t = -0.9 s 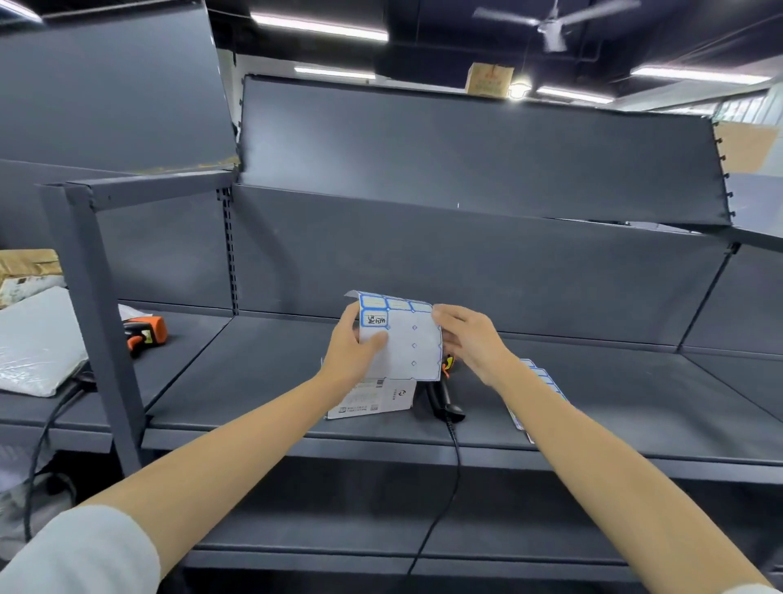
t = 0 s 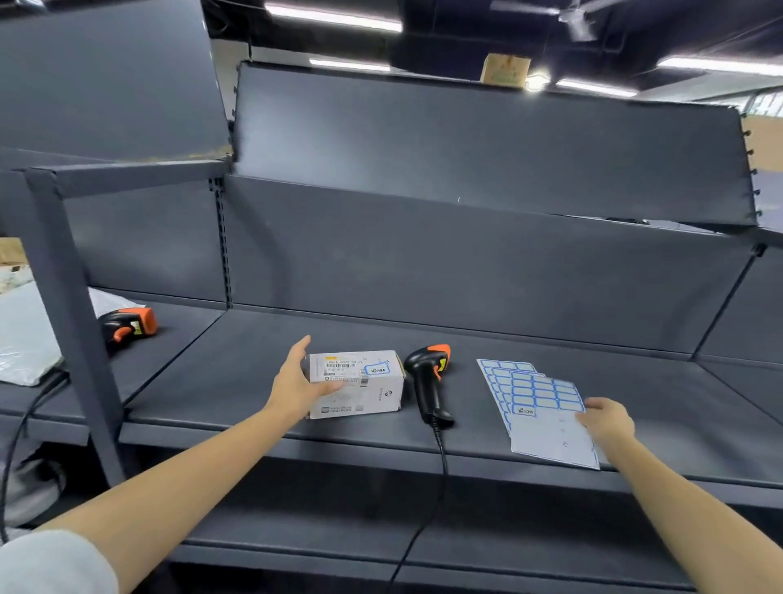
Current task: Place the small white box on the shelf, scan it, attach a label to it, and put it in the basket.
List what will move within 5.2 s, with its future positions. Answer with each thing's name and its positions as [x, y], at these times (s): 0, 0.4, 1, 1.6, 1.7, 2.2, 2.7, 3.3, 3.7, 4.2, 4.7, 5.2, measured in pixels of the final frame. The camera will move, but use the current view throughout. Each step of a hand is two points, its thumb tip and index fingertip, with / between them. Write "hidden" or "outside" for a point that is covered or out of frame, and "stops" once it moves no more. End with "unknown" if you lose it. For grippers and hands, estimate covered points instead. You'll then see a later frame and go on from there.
small white box: [356, 382] [358, 385] [369, 413] [383, 493] [397, 524] outside outside outside outside outside outside outside
left hand: [343, 386]/[309, 337] [339, 399]/[311, 343] [343, 435]/[314, 368] [355, 517]/[320, 428] [367, 548]/[339, 458] outside outside outside outside outside outside outside
right hand: [582, 418]/[580, 409] [534, 389]/[536, 374] [414, 400]/[412, 388] [440, 477]/[441, 454] [460, 506]/[458, 481] outside outside outside outside outside outside outside

